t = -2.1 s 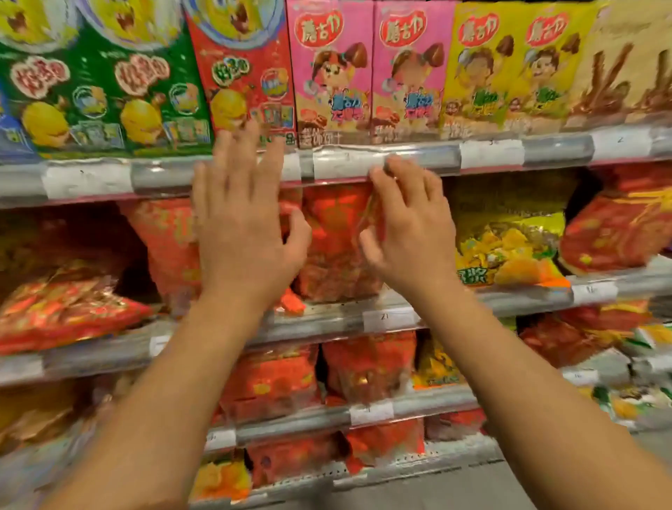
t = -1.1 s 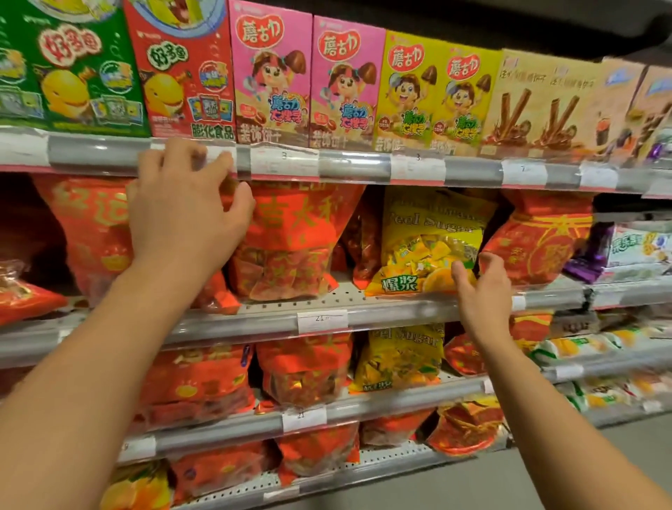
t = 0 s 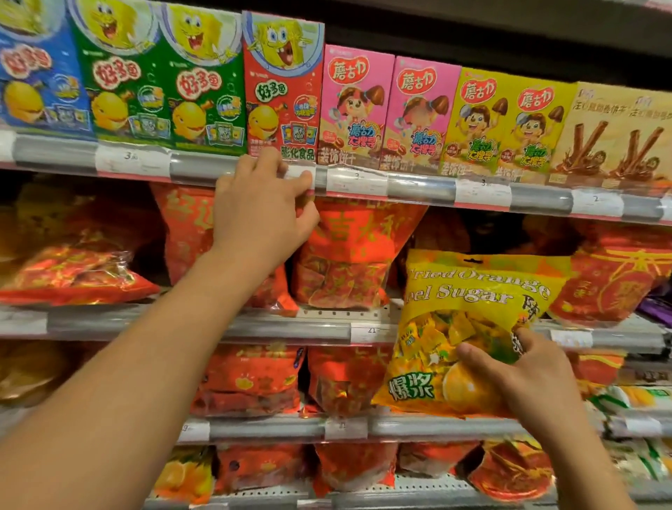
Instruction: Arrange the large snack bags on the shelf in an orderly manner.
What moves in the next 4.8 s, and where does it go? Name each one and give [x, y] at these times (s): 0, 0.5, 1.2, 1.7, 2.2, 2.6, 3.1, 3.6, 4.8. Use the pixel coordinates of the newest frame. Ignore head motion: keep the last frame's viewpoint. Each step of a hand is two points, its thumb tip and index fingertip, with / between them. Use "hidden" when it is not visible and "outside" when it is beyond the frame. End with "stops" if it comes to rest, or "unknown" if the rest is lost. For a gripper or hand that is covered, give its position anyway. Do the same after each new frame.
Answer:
yellow orange-peel candy bag: [467, 331] [344, 366] [151, 326] [156, 328] [150, 332] [156, 342] [135, 328] [19, 282] [67, 255]
red Good Luck candy bag: [79, 268] [79, 268] [79, 268] [68, 228] outside outside outside outside outside
left hand: [312, 198]/[303, 176] [193, 247]/[198, 215] [55, 267]/[20, 248] [89, 250]/[23, 262] [37, 255]/[16, 261] outside outside outside outside
right hand: [455, 350]/[481, 333] [316, 408]/[334, 413] [196, 333]/[202, 315] [195, 336]/[192, 320] [198, 333]/[196, 317] [202, 336]/[209, 327] [167, 341]/[187, 349] [49, 273]/[78, 282] [99, 275]/[125, 252]

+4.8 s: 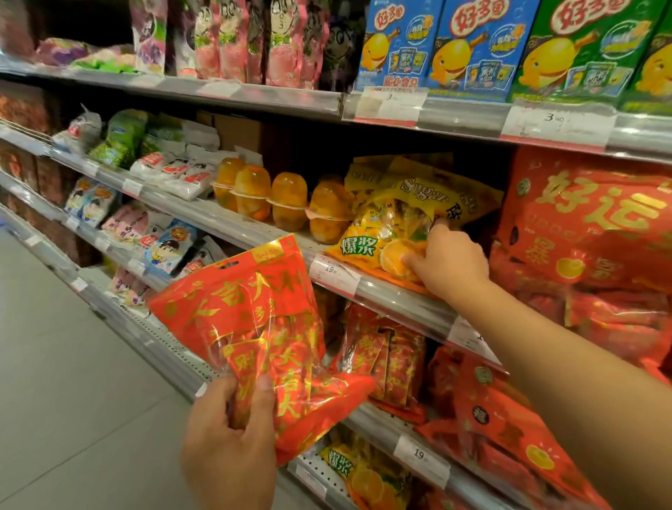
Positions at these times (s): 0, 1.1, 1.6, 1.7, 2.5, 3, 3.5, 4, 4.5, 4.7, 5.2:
yellow orange-peel candy bag: [404, 226] [476, 249] stops
red Good Luck candy bag: [265, 342] [307, 325] [344, 301] [359, 301] outside outside outside outside stops
left hand: [269, 386]/[250, 380] [304, 386]/[290, 393] [355, 398]/[301, 366] [341, 396]/[310, 366] outside outside outside outside outside outside outside
right hand: [409, 255]/[436, 238] [341, 321]/[355, 289] [360, 345]/[375, 313] [381, 358]/[393, 322] outside outside outside outside outside outside outside

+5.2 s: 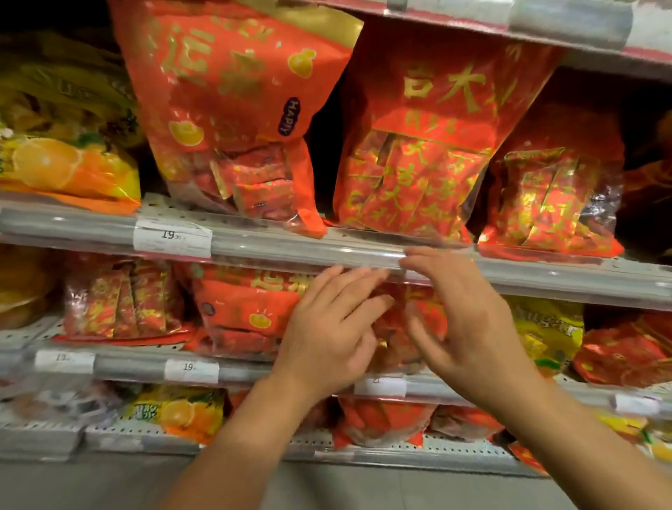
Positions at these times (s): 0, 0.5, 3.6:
red Good Luck candy bag: [124, 300] [124, 300] [117, 370]
yellow orange-peel candy bag: [546, 334] [546, 334] [504, 338]
left hand: [359, 316]/[379, 294] [133, 357]/[135, 329] [97, 409]/[107, 400]
right hand: [408, 304]/[405, 262] [281, 300]/[268, 256] [526, 358]/[527, 360]

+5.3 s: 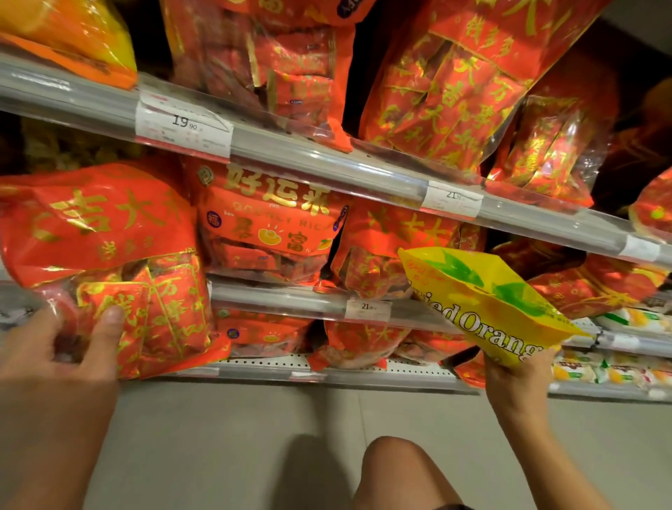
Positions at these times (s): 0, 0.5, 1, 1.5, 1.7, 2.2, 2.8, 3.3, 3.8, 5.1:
red Good Luck candy bag: hidden [107, 276] outside outside outside outside outside outside outside [510, 366]
yellow orange-peel candy bag: hidden [375, 350] [204, 344] [43, 217] [46, 193] [79, 188] [70, 178] [77, 179] [101, 159] [101, 159]

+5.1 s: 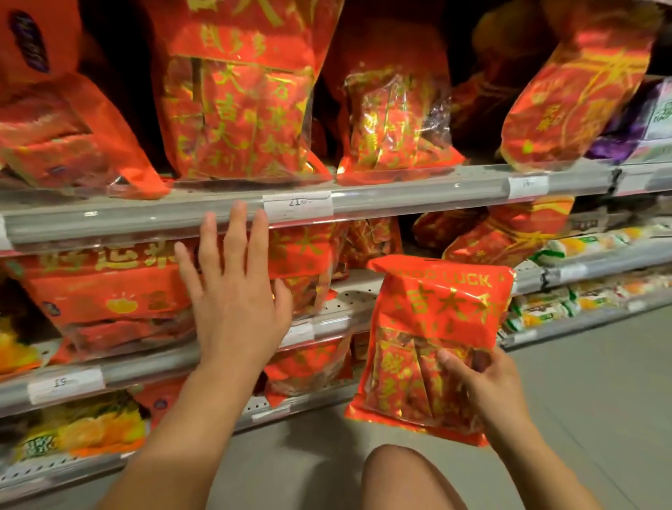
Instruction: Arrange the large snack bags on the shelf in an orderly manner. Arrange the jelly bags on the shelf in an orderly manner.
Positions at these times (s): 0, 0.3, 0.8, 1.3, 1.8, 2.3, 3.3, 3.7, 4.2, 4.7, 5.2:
red Good Luck candy bag: [433, 347] [429, 305] [393, 264] [387, 259] [387, 260] [396, 259] stops
yellow orange-peel candy bag: [15, 347] [15, 347] [15, 347] [15, 347] [15, 347] [15, 347] outside outside stops
left hand: [271, 283]/[253, 214] [276, 276]/[261, 205] [279, 271]/[261, 206] [279, 267]/[259, 203] [280, 269]/[261, 204] [277, 275]/[266, 207] outside outside [56, 284]/[6, 223] [95, 282]/[16, 233] unknown
right hand: [438, 354]/[448, 339] [437, 305]/[446, 303] [410, 238]/[411, 225] [405, 246]/[433, 224] [372, 259]/[414, 246] [293, 299]/[281, 253] [266, 303]/[257, 223] [263, 303]/[254, 220] [251, 291]/[258, 215] [221, 301]/[246, 227] unknown

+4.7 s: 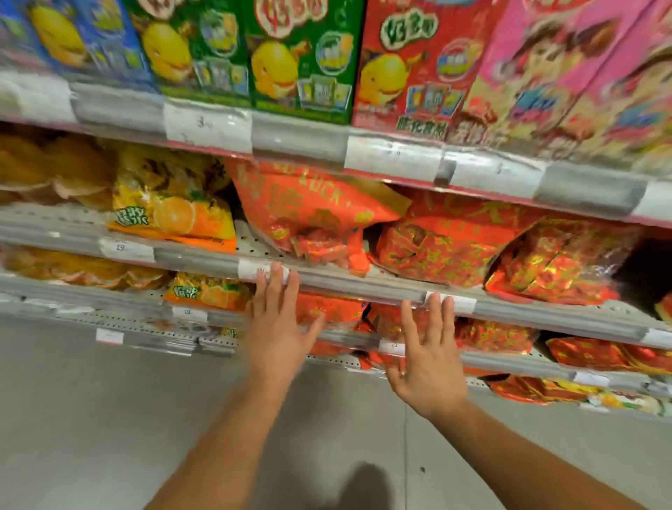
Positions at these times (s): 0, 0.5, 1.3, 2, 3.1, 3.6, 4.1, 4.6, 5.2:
right hand: [386, 360]/[409, 305] outside unknown

